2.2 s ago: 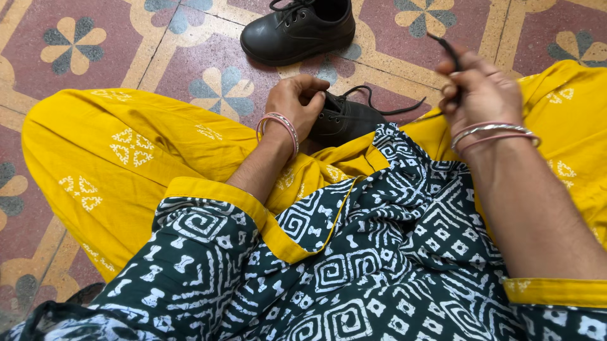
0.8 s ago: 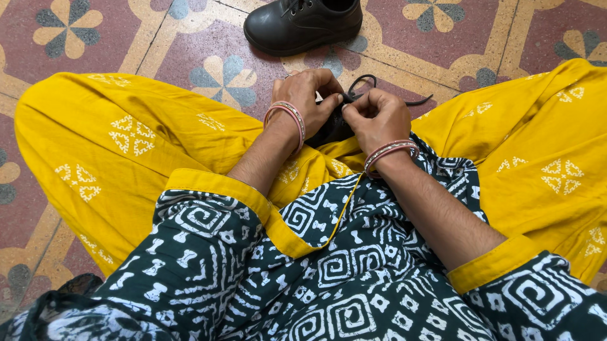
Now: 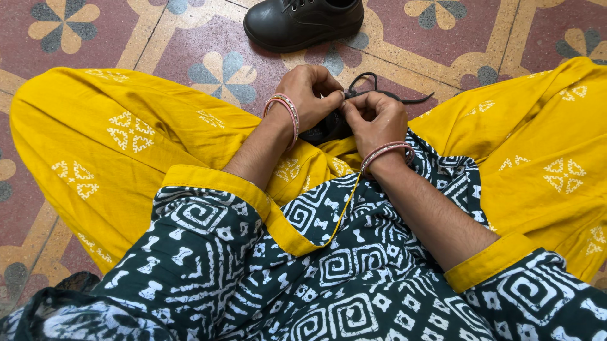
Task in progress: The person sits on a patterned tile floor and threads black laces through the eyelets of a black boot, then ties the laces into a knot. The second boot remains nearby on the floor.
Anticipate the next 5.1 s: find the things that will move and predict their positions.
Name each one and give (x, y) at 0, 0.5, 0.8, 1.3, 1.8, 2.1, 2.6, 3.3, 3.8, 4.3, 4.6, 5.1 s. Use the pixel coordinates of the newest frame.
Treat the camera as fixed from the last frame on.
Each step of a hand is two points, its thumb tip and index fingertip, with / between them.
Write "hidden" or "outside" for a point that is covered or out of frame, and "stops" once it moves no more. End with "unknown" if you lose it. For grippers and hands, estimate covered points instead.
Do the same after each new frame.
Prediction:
black lace-up boot: (334, 123) (332, 123) (341, 125) (349, 127) (354, 113) (352, 113) (351, 111) stops
black shoelace: (360, 83) (358, 85) (360, 86) (353, 93) (395, 90) (404, 93) (396, 94) (367, 82) (400, 81) (368, 89) (362, 86) (367, 86)
left hand: (339, 95)/(335, 92) (343, 97)/(341, 97) (351, 92)/(348, 85) (362, 89)/(362, 81) (339, 142)/(344, 95) (331, 123)/(349, 87) (332, 121)/(351, 82) (343, 120)/(338, 101) (342, 119)/(337, 107) stops
right hand: (344, 102)/(349, 109) (342, 106)/(355, 115) (347, 103)/(358, 95) (358, 100)/(358, 96) (490, 52)/(478, 63) (528, 44)/(520, 55) (486, 52)/(520, 32) (390, 97)/(372, 89) (473, 56)/(477, 48) (382, 97)/(372, 87) (370, 104)/(366, 93) (379, 104)/(380, 97)

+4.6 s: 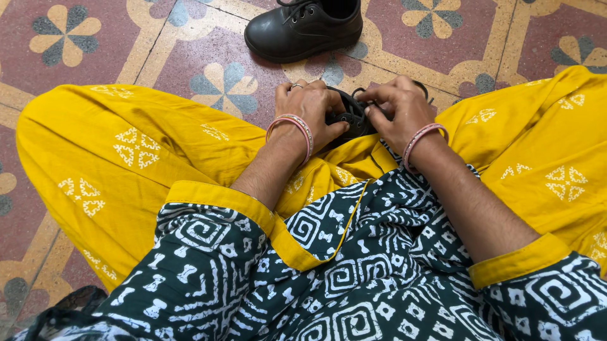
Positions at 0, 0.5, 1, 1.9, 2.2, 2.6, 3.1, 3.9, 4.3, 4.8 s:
black shoelace: (362, 96) (367, 96) (393, 94) (408, 116) (366, 98) (356, 101) (349, 107) (347, 109) (344, 109) (338, 107)
right hand: (370, 112)/(366, 102) (380, 113)/(380, 106) (465, 54)/(455, 75) (517, 26)/(517, 39) (375, 87)/(381, 81) (360, 100)/(354, 87) (359, 108)/(353, 104) (353, 108)/(345, 104) (354, 111)/(343, 107) (352, 114)/(340, 108)

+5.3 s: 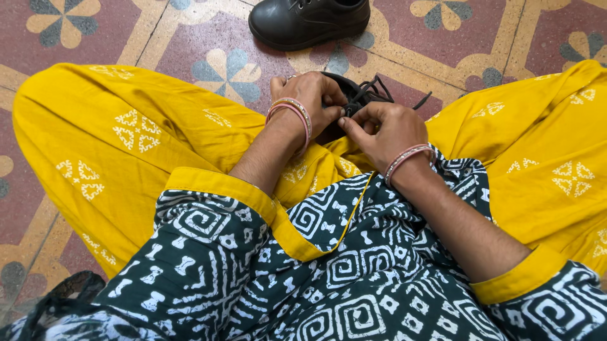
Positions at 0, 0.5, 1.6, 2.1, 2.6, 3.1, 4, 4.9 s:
black lace-up boot: (347, 102) (350, 100) (347, 103) (344, 99) (347, 100) (349, 102) (349, 102) (359, 106)
black shoelace: (365, 95) (373, 94) (367, 94) (361, 97) (363, 84) (368, 116) (359, 108) (368, 85)
left hand: (339, 113)/(340, 104) (342, 113)/(335, 106) (345, 118)/(335, 124) (347, 117)/(336, 123) (350, 113)/(340, 118) (359, 119)/(349, 117) (352, 114)/(345, 115) (360, 84)/(354, 83)
right hand: (344, 124)/(357, 125) (337, 151)/(349, 154) (382, 93)/(382, 110) (364, 79)/(364, 78) (370, 66)/(371, 66) (372, 117)/(373, 113) (361, 119)/(380, 113) (382, 59)/(376, 76)

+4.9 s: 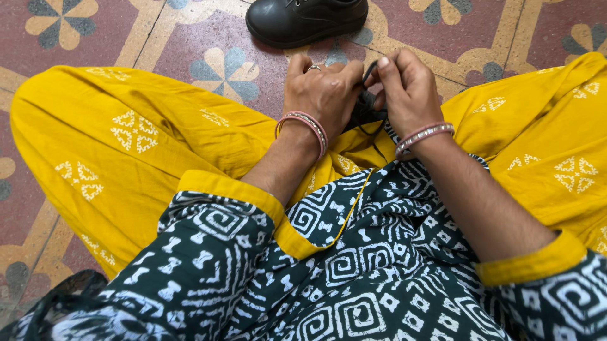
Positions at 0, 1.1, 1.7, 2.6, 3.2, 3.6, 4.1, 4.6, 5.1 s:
black lace-up boot: (358, 106) (337, 82) (328, 85) stops
black shoelace: (368, 85) (349, 71) (349, 83) (348, 81) (348, 80) (341, 88) (334, 91) (339, 84) (347, 79)
left hand: (359, 84)/(354, 83) (347, 79)/(338, 80) (329, 82)/(342, 82) (300, 84)/(294, 71) (298, 86)/(293, 79) (314, 74)/(305, 85) (309, 87)/(309, 92) (310, 71)/(314, 87) (307, 58)/(313, 68)
right hand: (382, 59)/(375, 76) (364, 62)/(370, 55) (371, 70)/(372, 89) (400, 65)/(424, 87) (403, 71)/(424, 93) (373, 89)/(378, 72) (354, 97)/(357, 90) (382, 82)/(379, 103) (415, 64)/(402, 63)

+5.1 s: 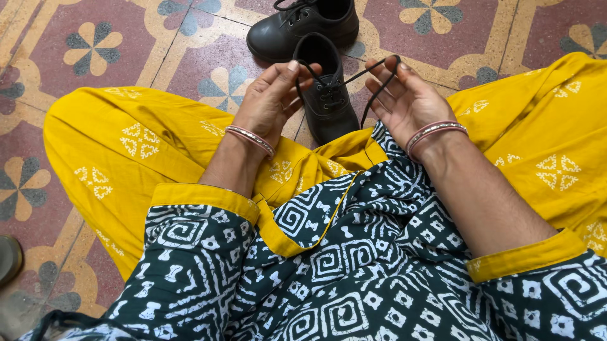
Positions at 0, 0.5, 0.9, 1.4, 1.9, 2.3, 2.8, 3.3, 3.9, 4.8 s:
black shoelace: (337, 83) (337, 92) (334, 95) (323, 99) (327, 97) (322, 97) (321, 106) (327, 100) (332, 97) (318, 88)
left hand: (295, 66)/(302, 74) (311, 89)/(317, 77) (314, 98)/(315, 84) (318, 103)/(315, 91) (327, 109)/(322, 99) (319, 98)/(320, 93) (318, 113)/(317, 104) (320, 101)/(314, 93) (320, 113)/(317, 104) (278, 100)/(274, 90)
right hand: (404, 65)/(392, 64) (378, 78)/(370, 67) (364, 89)/(365, 81) (332, 102)/(331, 94) (332, 105)/(332, 92) (336, 97)/(328, 92) (324, 117)/(324, 105) (333, 99)/(327, 92) (353, 88)/(353, 78) (370, 68)/(367, 61)

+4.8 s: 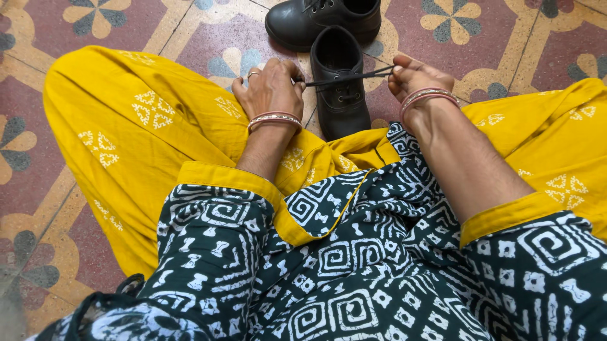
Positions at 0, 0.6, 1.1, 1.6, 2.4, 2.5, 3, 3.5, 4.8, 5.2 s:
black lace-up boot: (340, 83) (340, 83) (344, 82) (385, 76) (443, 49) stops
black lace-up boot: (321, 19) (321, 19) (321, 19) (321, 19) (321, 19) (317, 11) (328, 44) (334, 51) (352, 78) (342, 77)
black shoelace: (343, 80) (343, 85) (343, 87) (401, 81) (452, 44) stops
left hand: (301, 86)/(298, 75) (304, 99)/(303, 65) (319, 109)/(313, 62) (324, 109)/(324, 70) (325, 114)/(332, 92) (325, 114)/(332, 92) (322, 82)/(306, 77) (326, 79)/(303, 71) (333, 89)/(331, 64) (349, 105)/(341, 100)
right hand: (398, 67)/(396, 60) (391, 92)/(396, 77) (330, 133)/(382, 67) (390, 124)/(436, 55) (340, 68)/(340, 34) (340, 67)/(339, 36) (325, 85)/(319, 69) (339, 116)/(340, 81) (360, 123)/(368, 91) (376, 102)/(402, 41)

